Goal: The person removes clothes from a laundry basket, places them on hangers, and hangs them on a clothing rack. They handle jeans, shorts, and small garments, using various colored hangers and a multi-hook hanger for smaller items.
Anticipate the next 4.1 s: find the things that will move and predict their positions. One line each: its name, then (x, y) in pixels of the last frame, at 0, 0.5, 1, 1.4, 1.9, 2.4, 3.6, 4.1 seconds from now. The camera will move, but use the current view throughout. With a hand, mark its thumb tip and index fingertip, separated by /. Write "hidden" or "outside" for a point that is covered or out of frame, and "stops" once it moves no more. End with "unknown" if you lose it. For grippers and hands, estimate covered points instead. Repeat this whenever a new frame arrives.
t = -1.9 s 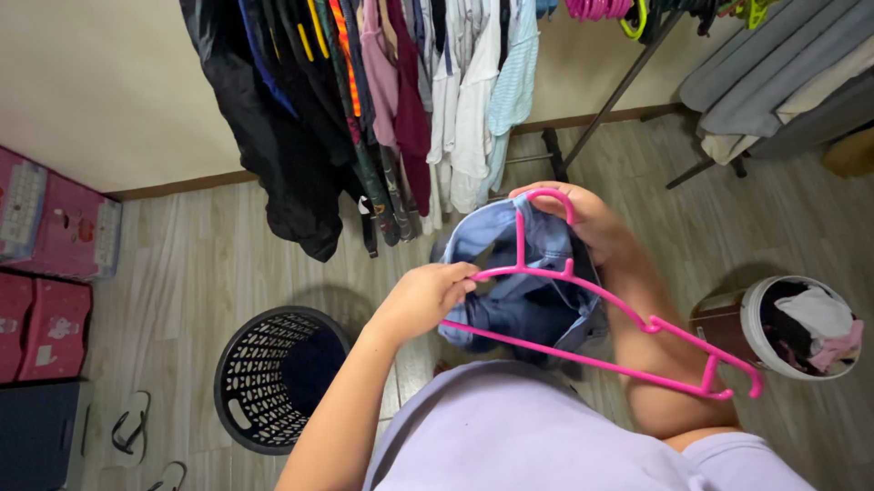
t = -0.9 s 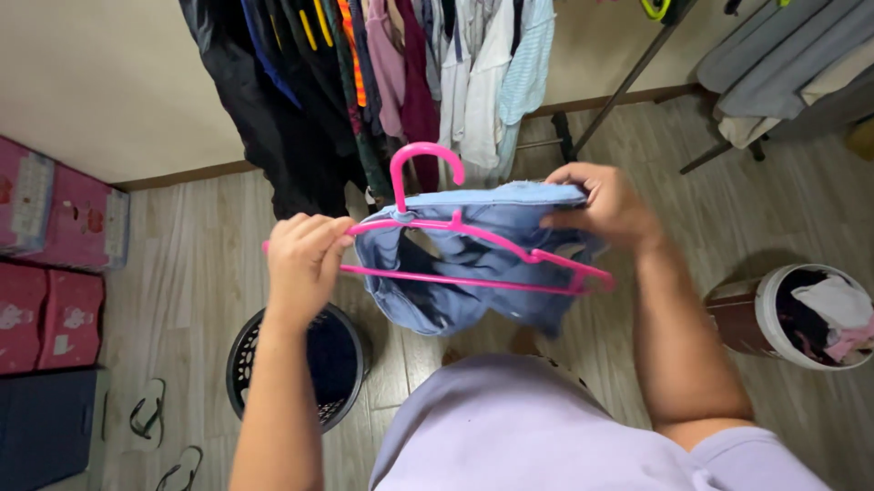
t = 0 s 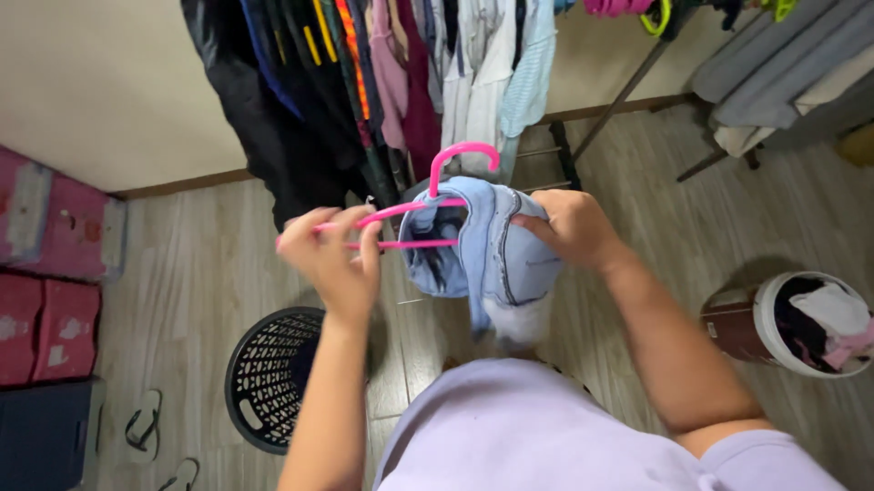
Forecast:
light blue jeans: (489, 252) (473, 261) (435, 224) (420, 213) (446, 255) (439, 239) (410, 255) (400, 253)
pink plastic hanger: (417, 221) (448, 206) (453, 182) (447, 191) (473, 213) (405, 205) (374, 239) (394, 219)
left hand: (376, 230)/(361, 221) (322, 216)/(326, 206) (267, 147)/(265, 138) (295, 128)/(291, 114) (396, 247)/(372, 217) (343, 247)/(330, 241) (316, 276)/(306, 272) (280, 267)/(265, 267)
right hand: (511, 222)/(520, 209) (546, 209)/(555, 199) (542, 204)/(550, 195) (516, 213)/(529, 207) (546, 227)/(544, 216) (561, 184)/(569, 165) (490, 229)/(496, 189) (504, 201)/(517, 193)

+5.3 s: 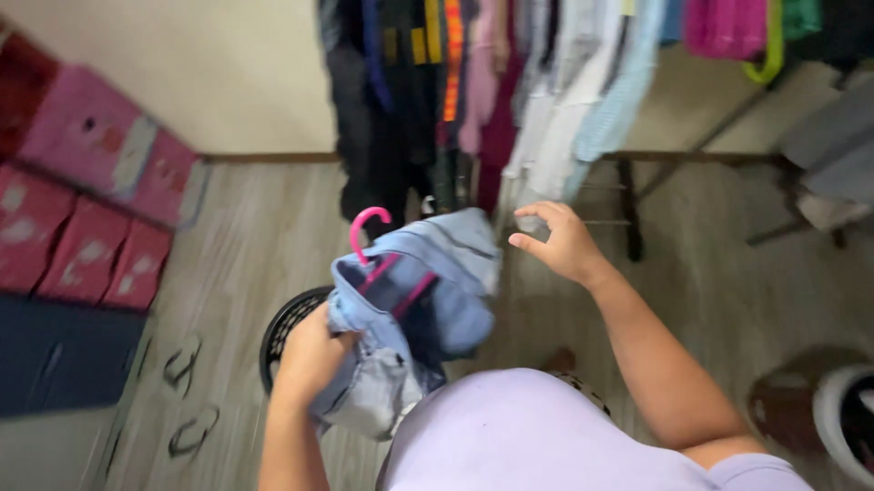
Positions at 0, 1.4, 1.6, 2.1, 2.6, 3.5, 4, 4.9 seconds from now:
light blue jeans: (410, 307) (295, 12) outside outside (440, 89) stops
pink plastic hanger: (385, 270) outside outside outside outside hidden hidden hidden
navy blue pants: (346, 366) (346, 366) (346, 366) (346, 366) (346, 366) (346, 366) (359, 378) (299, 319)
left hand: (359, 334)/(352, 305) (294, 45)/(265, 5) (315, 11)/outside (331, 2)/outside (335, 150)/(303, 118) (355, 404)/(349, 409) (355, 375)/(340, 372) (262, 366)/(224, 375)
right hand: (514, 241)/(520, 214) outside outside outside (277, 89)/(237, 39) (349, 344)/(339, 335) (360, 333)/(366, 339) (343, 317)/(337, 315)

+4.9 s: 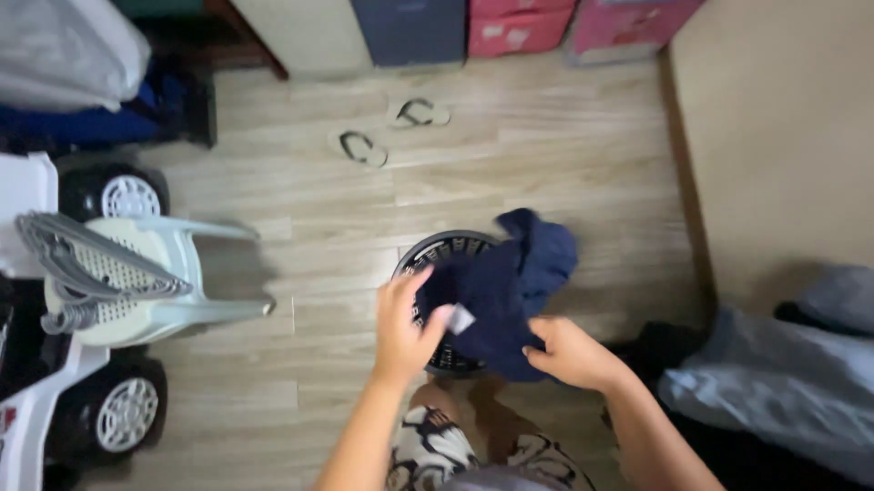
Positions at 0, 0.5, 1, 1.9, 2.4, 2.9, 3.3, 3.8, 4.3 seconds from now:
navy blue pants: (505, 293) outside outside outside outside outside outside outside outside
left hand: (448, 306)/(424, 269) outside/(646, 457) outside outside outside outside outside outside outside
right hand: (529, 354)/(527, 342) outside outside outside outside outside outside outside outside

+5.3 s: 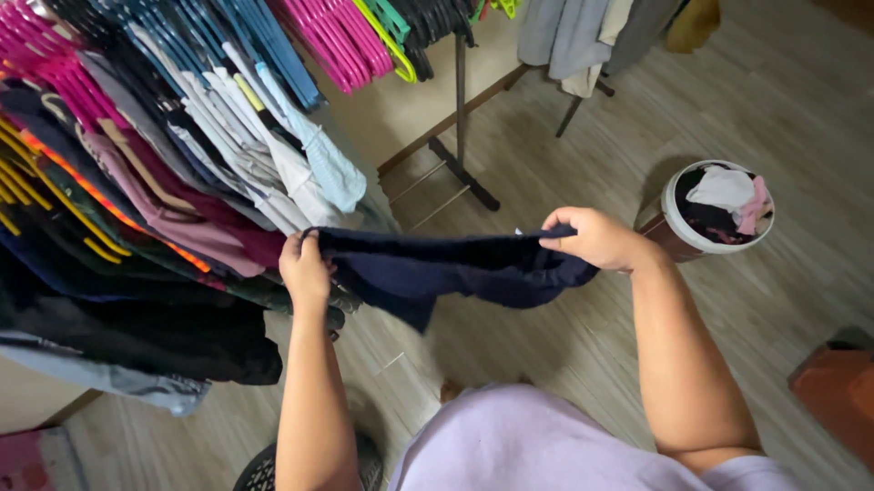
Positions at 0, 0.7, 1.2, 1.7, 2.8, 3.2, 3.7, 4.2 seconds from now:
navy blue pants: (451, 270) (482, 234) (488, 179) (489, 178) (519, 252) (509, 295) stops
pink plastic hanger: hidden hidden (276, 6) outside (459, 264) (451, 272) (446, 276) (450, 264)
left hand: (317, 233)/(324, 233) (394, 113)/(349, 79) (322, 65)/(313, 67) (311, 68)/(306, 83) (398, 323)/(386, 333) (368, 327)/(364, 335) (367, 329)/(364, 338) (353, 274)/(368, 269)
right hand: (546, 241)/(546, 236) (505, 139)/(499, 146) (502, 97)/(497, 99) (501, 85)/(495, 88) (518, 166)/(523, 163) (520, 245)/(510, 214) (497, 251)/(495, 219) (509, 232)/(515, 210)

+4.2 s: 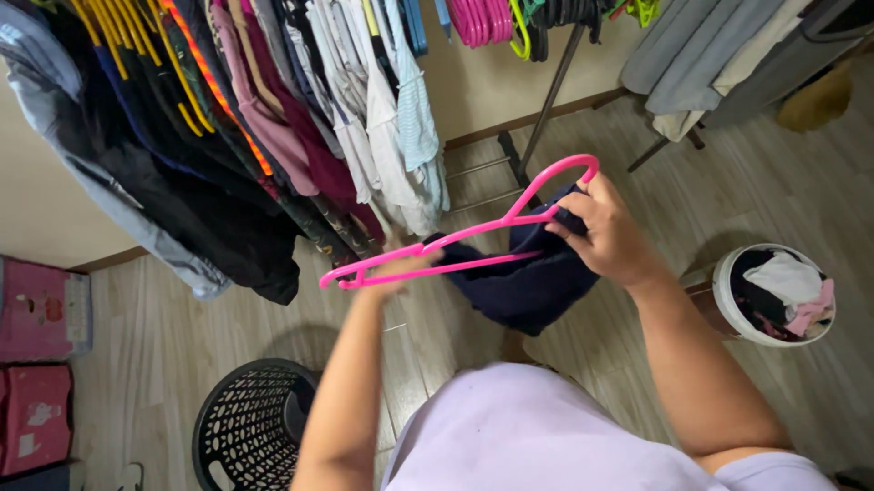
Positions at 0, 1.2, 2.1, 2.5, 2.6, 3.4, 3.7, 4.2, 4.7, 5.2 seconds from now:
navy blue pants: (526, 280) (443, 250) (500, 287) (482, 277) (477, 264) (485, 267) (460, 288) (477, 269) stops
pink plastic hanger: (485, 239) (498, 243) (499, 229) (463, 211) (463, 213) (458, 213) (464, 213) (470, 205) (475, 199) (506, 207)
left hand: (391, 224)/(405, 225) (368, 151)/(355, 147) (424, 246)/(425, 218) (399, 227)/(394, 205) (393, 230)/(391, 209) (458, 283)/(459, 261) (436, 307)/(435, 286) (442, 269)/(439, 267) (422, 211)/(411, 196) (385, 252)/(329, 203)
right hand: (549, 228)/(561, 210) (533, 274)/(542, 264) (607, 207)/(622, 206) (576, 299)/(561, 276) (582, 252)/(593, 204) (525, 242)/(537, 235) (532, 222)/(546, 218) (536, 226)/(550, 226) (524, 226)/(548, 234) (553, 218)/(563, 215)

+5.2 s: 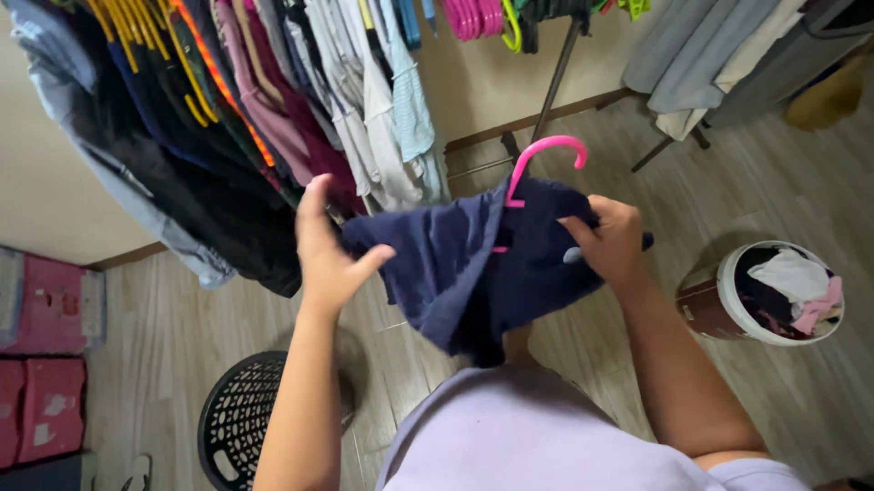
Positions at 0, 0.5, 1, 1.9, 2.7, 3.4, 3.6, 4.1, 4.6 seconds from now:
navy blue pants: (485, 266) (495, 270) (491, 268) (461, 277) (309, 278) (29, 370) outside outside outside
pink plastic hanger: (512, 205) (502, 215) (482, 207) (474, 215) (258, 267) outside outside outside outside
left hand: (390, 247)/(336, 198) (413, 302)/(392, 275) (373, 221)/(356, 204) (403, 275)/(387, 249) (259, 348)/(237, 348) outside outside outside outside
right hand: (560, 216)/(570, 214) (583, 204)/(592, 201) (546, 207)/(561, 203) (518, 210)/(527, 202) (381, 189)/(372, 158) (189, 213)/(162, 194) (102, 201)/(74, 178) outside outside

